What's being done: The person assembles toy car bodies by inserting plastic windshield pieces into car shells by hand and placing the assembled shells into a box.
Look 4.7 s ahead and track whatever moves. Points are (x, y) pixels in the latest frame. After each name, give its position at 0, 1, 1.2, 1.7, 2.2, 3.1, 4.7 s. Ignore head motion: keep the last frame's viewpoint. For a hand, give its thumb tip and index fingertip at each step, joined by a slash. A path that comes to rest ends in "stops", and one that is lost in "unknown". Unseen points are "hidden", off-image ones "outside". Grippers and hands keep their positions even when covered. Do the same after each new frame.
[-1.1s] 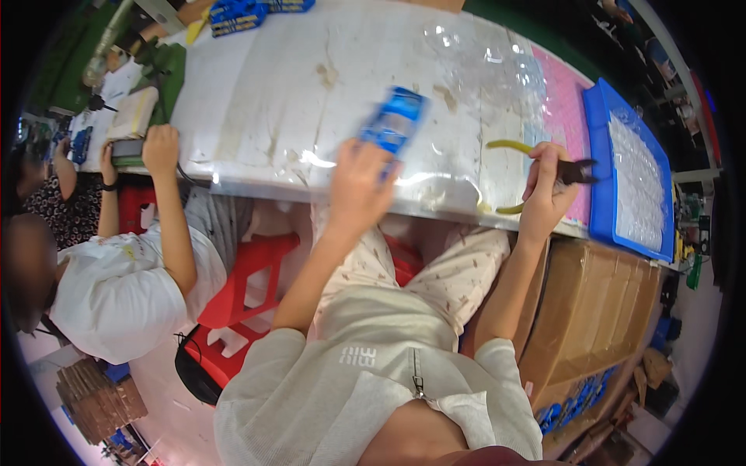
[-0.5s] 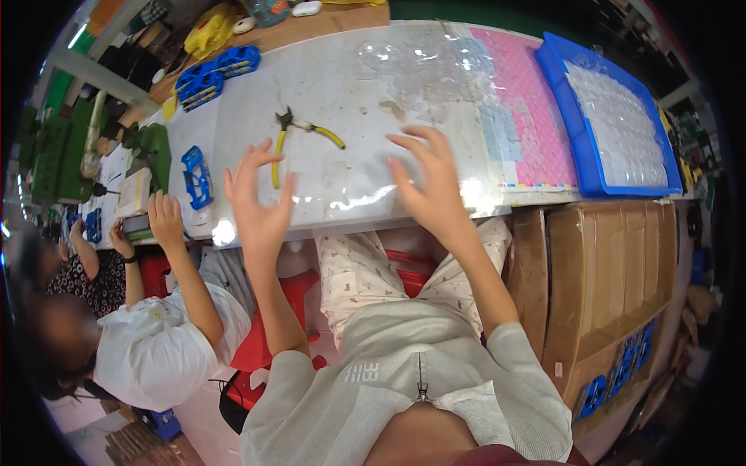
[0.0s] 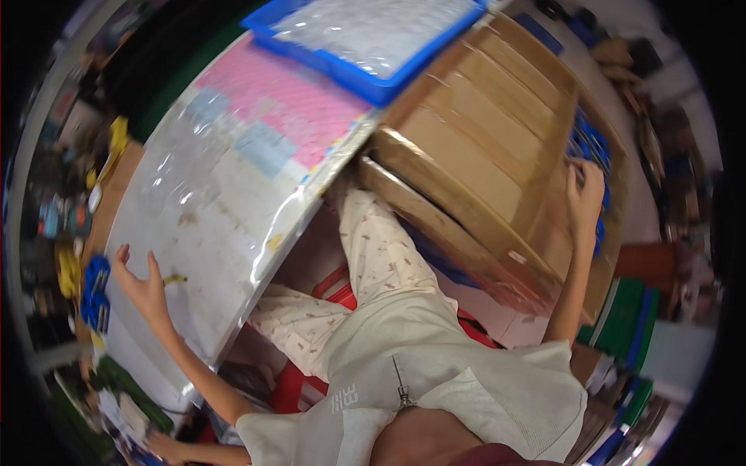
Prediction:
blue toy car shell: hidden hidden hidden (618, 182) (280, 182) (351, 182) (314, 274)
clear plastic windshield: hidden (160, 242) (183, 241) (218, 262) (221, 262) (322, 276) (322, 278)
left hand: (145, 252)/(129, 244) (153, 245)/(155, 237) (174, 244)/(177, 234) (213, 262)/(208, 257) (226, 284)/(218, 287) (340, 305)/(341, 291) (309, 268)/(297, 265)
right hand: (575, 171)/(575, 166) (578, 204)/(591, 211) (584, 204)/(597, 212) (618, 180)/(633, 200) (278, 182)/(309, 157) (371, 159)/(335, 166) (319, 253)/(304, 249)

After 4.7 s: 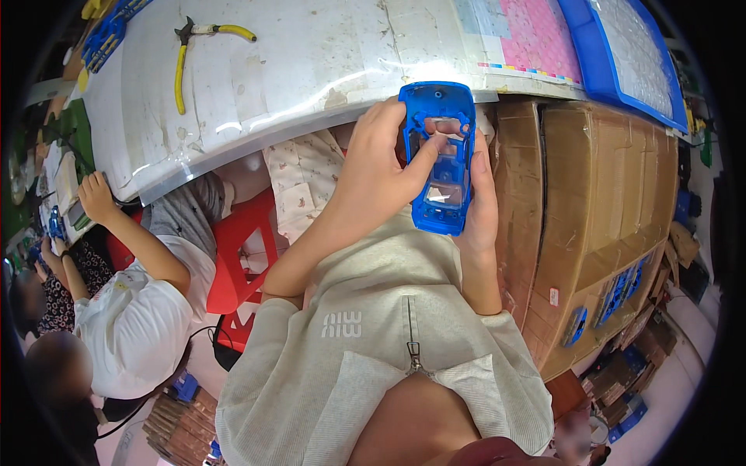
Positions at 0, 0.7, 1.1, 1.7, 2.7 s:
blue toy car shell: (439, 157) (439, 156) (436, 152) (426, 139) (126, 140)
clear plastic windshield: (444, 169) (439, 159) (436, 155) (428, 141) hidden
left hand: (437, 146)/(422, 130) (432, 137)/(417, 116) (431, 134)/(417, 110) (419, 120)/(404, 105) (117, 133)/(106, 140)
right hand: (481, 147)/(448, 122) (444, 142)/(440, 140) (445, 140)/(444, 138) (434, 157)/(427, 135) (371, 177)/(367, 131)

